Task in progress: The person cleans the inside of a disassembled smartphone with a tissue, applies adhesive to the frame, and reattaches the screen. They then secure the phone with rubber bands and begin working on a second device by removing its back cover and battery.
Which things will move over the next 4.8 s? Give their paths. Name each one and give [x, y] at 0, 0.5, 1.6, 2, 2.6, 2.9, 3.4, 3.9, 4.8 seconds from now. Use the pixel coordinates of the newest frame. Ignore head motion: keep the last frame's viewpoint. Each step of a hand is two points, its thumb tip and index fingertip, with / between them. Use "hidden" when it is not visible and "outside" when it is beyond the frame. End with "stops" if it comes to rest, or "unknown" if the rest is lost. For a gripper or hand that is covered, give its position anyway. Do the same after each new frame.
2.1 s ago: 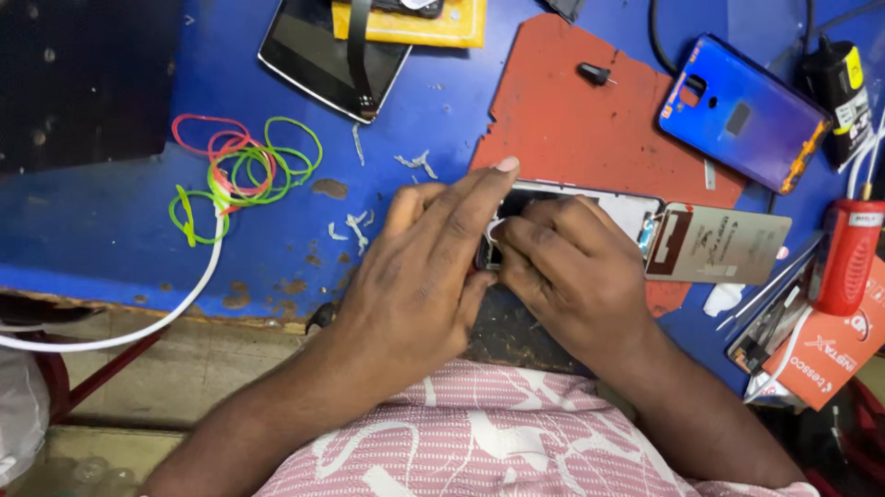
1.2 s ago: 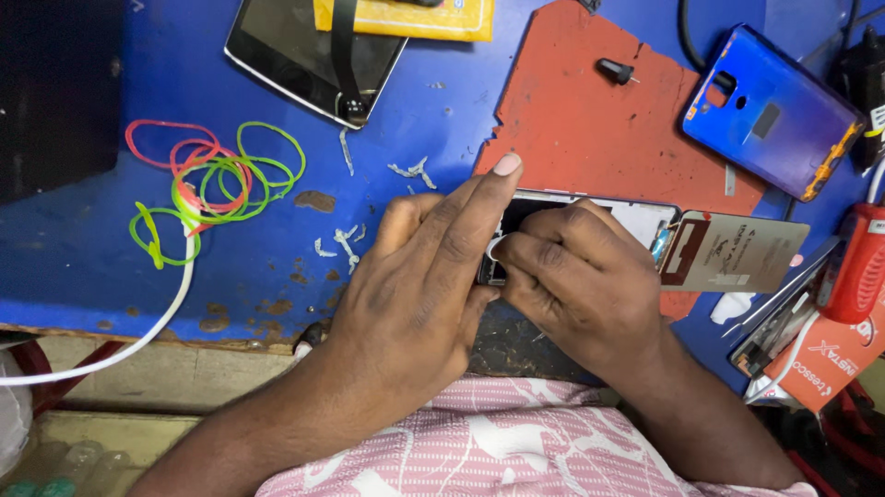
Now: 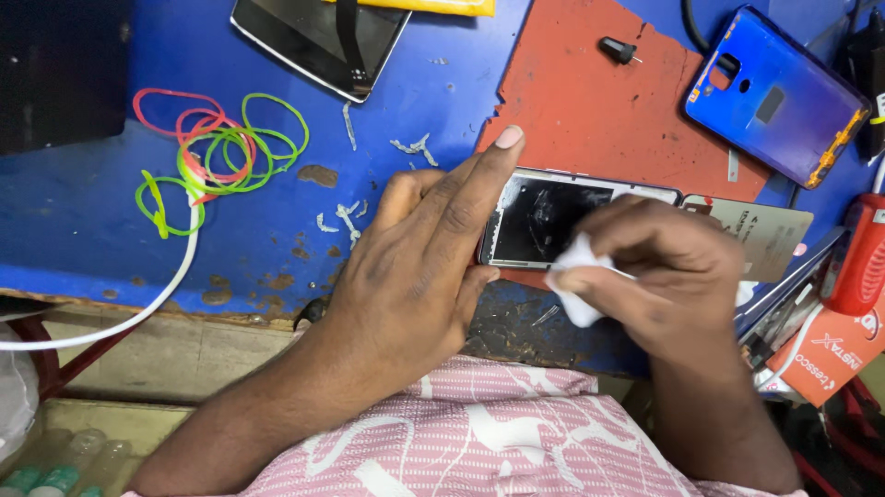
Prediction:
white tissue: [578, 280] [499, 216] [516, 217] [509, 215] [504, 217] [504, 212] [553, 223] [570, 261] [482, 215]
open smartphone frame: [578, 224] [584, 203] [587, 199] [582, 198] [579, 200] [577, 198] [564, 213] [559, 209] [565, 196]
left hand: [496, 271]/[507, 132] [493, 271]/[503, 134] [475, 261]/[496, 130] [477, 266]/[490, 130] [474, 264]/[486, 127] [471, 266]/[486, 132] [481, 265]/[481, 125] [474, 262]/[472, 122] [472, 260]/[475, 118]
right hand: [560, 268]/[582, 254] [497, 239]/[505, 212] [489, 251]/[497, 210] [484, 255]/[491, 210] [484, 258]/[487, 215] [486, 257]/[485, 212] [561, 212]/[572, 201] [589, 253]/[603, 258] [483, 233]/[493, 215]

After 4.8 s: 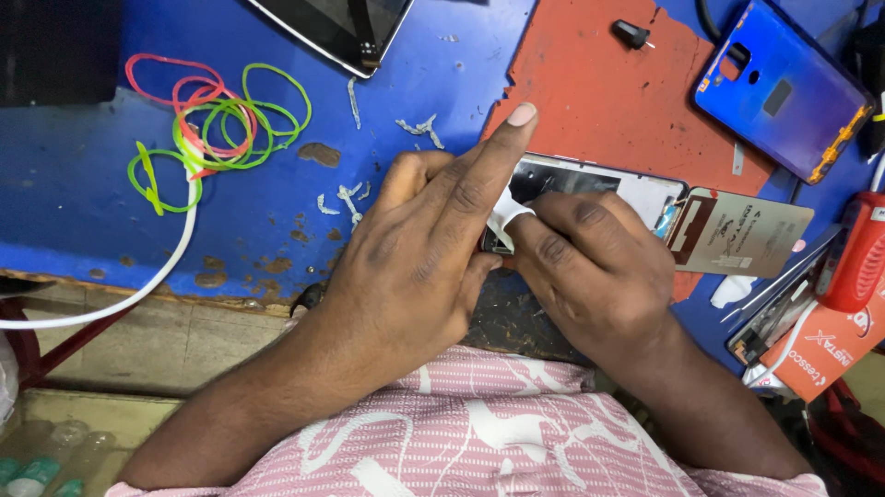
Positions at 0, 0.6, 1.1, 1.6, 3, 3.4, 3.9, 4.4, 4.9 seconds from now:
open smartphone frame: [584, 200] [586, 201] [585, 198] [574, 203] [503, 174] [503, 174] [401, 147] [466, 169] [582, 209]
red adhesive backing film: [691, 226] [691, 226] [691, 226] [691, 226] [691, 226] [691, 226] [647, 219] [664, 225] [427, 400]
left hand: [494, 260]/[516, 115] [495, 262]/[516, 113] [494, 260]/[512, 114] [487, 263]/[507, 113] [411, 186]/[430, 160] [612, 190]/[629, 167] [624, 161]/[627, 154] [606, 209]/[624, 194] [426, 408]/[432, 387]

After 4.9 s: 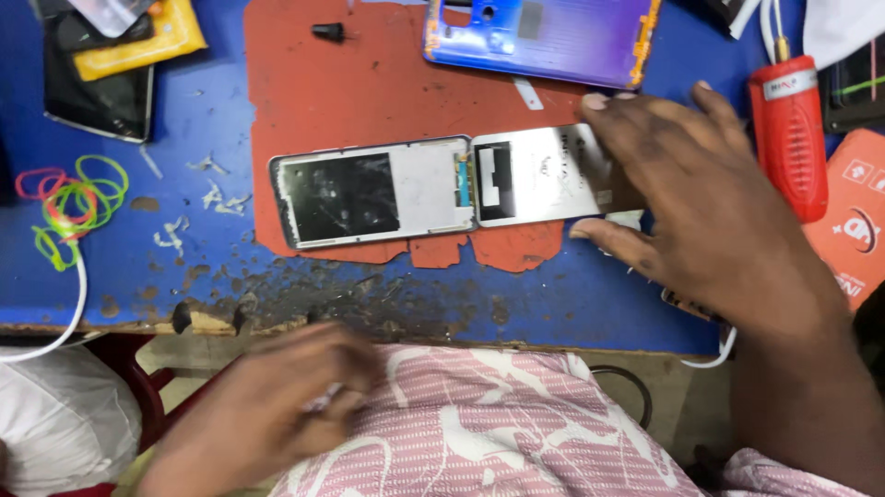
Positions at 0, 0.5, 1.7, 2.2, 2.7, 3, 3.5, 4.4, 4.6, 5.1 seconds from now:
open smartphone frame: [373, 192] [373, 192] [378, 190] [391, 188] [393, 188] [393, 188] [392, 188] [398, 190] stops
black and white glue tube: [730, 14] [730, 14] [505, 178] [464, 192] [460, 195] [461, 195] [464, 195] [493, 198] [506, 199] [543, 200]
left hand: [353, 413]/[349, 391] [276, 327]/[264, 309] [396, 260]/[398, 216] [396, 264]/[397, 218] [398, 264]/[399, 219] [399, 265]/[399, 220] [395, 264]/[398, 218] stops
right hand: [586, 228]/[599, 104] outside [501, 203]/[531, 173] [467, 211]/[468, 182] [465, 207]/[459, 182] [463, 204]/[460, 179] [462, 208]/[466, 182] [485, 212]/[505, 187] [502, 214]/[521, 188] [544, 214]/[560, 197]

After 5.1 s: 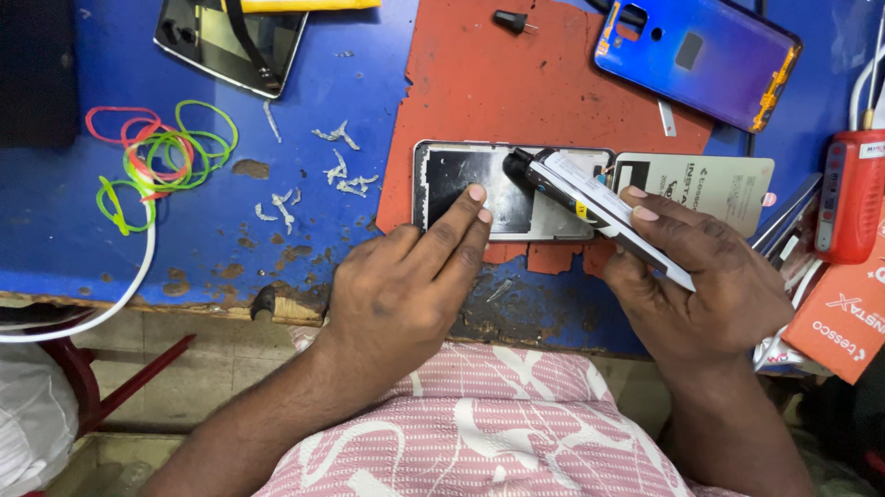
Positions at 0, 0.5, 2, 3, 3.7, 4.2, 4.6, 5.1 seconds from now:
black and white glue tube: [606, 214] [639, 221] [701, 233] [527, 202] [529, 225] [527, 236] [528, 248] [525, 264]
left hand: [459, 257]/[480, 212] [452, 255]/[477, 215] [455, 256]/[482, 213] [428, 245]/[408, 229] [425, 242]/[406, 221] stops
right hand: [614, 228]/[646, 215] [643, 233]/[686, 221] [728, 255]/[750, 248] [551, 217]/[563, 191] [547, 236]/[560, 210] [543, 244]/[562, 223] [549, 256]/[562, 233] [544, 272]/[556, 249]

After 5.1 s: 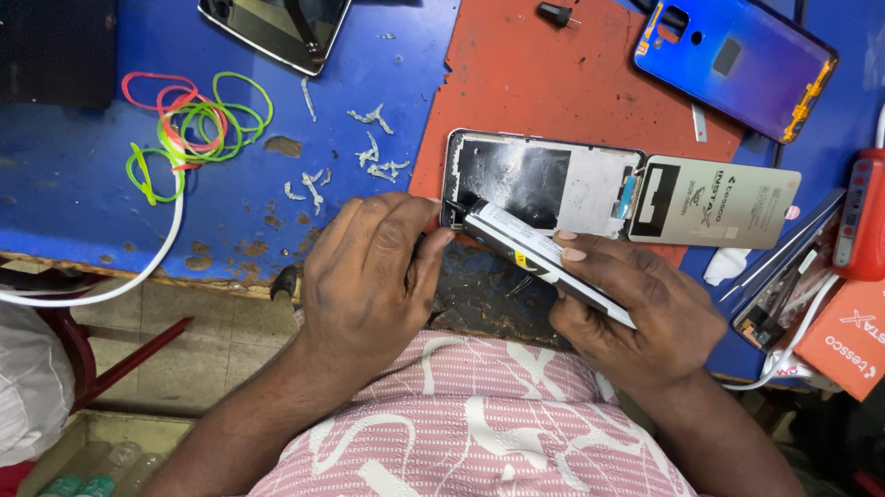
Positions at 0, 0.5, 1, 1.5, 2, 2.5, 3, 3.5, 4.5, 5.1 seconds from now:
open smartphone frame: [542, 186] [542, 187] [538, 184] [541, 181] [540, 187] [531, 188] [522, 188] [543, 173] [557, 197] [555, 201]
replacement phone screen: [715, 203] [715, 203] [715, 203] [715, 203] [715, 203] [715, 203] [715, 203] [715, 203] [567, 197] [558, 200]
black and white glue tube: [546, 261] [547, 271] [571, 252] [611, 227] [659, 231] [711, 237] [734, 240] [764, 236] [838, 228] [761, 212]
left hand: [447, 233]/[431, 205] [447, 240]/[433, 198] [447, 239]/[437, 197] [449, 246]/[465, 201] [449, 258]/[481, 208] [438, 256]/[474, 207] [427, 258]/[467, 209] [558, 265]/[611, 217] [593, 271]/[562, 91] [577, 268]/[554, 75]
right hand: [564, 270]/[579, 247] [560, 286]/[582, 261] [586, 269]/[596, 235] [634, 249]/[627, 193] [694, 249]/[671, 203] [726, 255]/[712, 208] [769, 266]/[731, 215] outside [845, 256]/outside [742, 221]/[882, 186]

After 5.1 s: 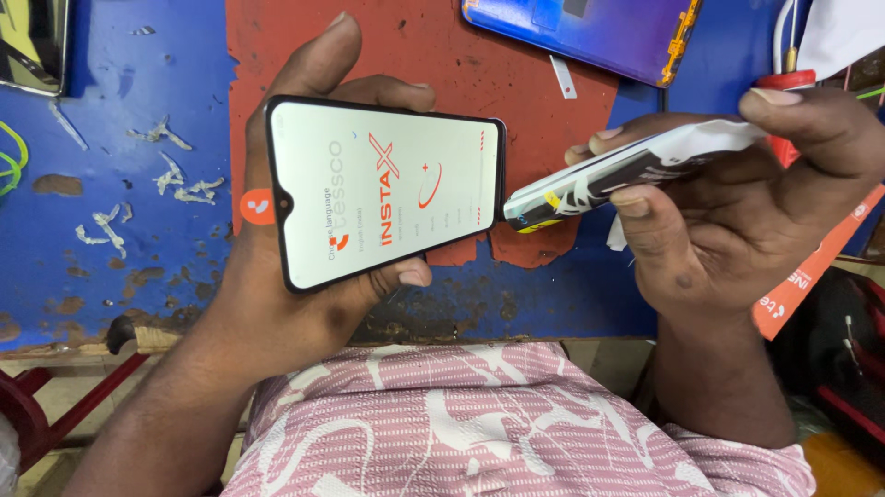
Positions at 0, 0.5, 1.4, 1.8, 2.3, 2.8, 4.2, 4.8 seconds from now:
open smartphone frame: [404, 186] [401, 192] [399, 195] [400, 202] [403, 206] [404, 209] [397, 206] [385, 208]
replacement phone screen: [387, 189] [384, 194] [385, 200] [386, 206] [387, 215] [389, 220] [382, 212] [376, 212]
black and white glue tube: [633, 168] [635, 155] [620, 150] [622, 114] [625, 70] [605, 30] [678, 65] [678, 65]
left hand: [435, 261]/[335, 38] [435, 258]/[332, 36] [427, 266]/[327, 43] [442, 274]/[323, 53] [450, 287]/[336, 77] [447, 283]/[336, 66] [443, 275]/[325, 59] [433, 277]/[319, 64]
right hand: [620, 179]/[749, 124] [632, 174]/[757, 97] [614, 166]/[740, 93] [614, 145]/[753, 62] [615, 111]/[752, 14] [604, 84]/outside [639, 155]/[639, 134] [528, 255]/[510, 228]

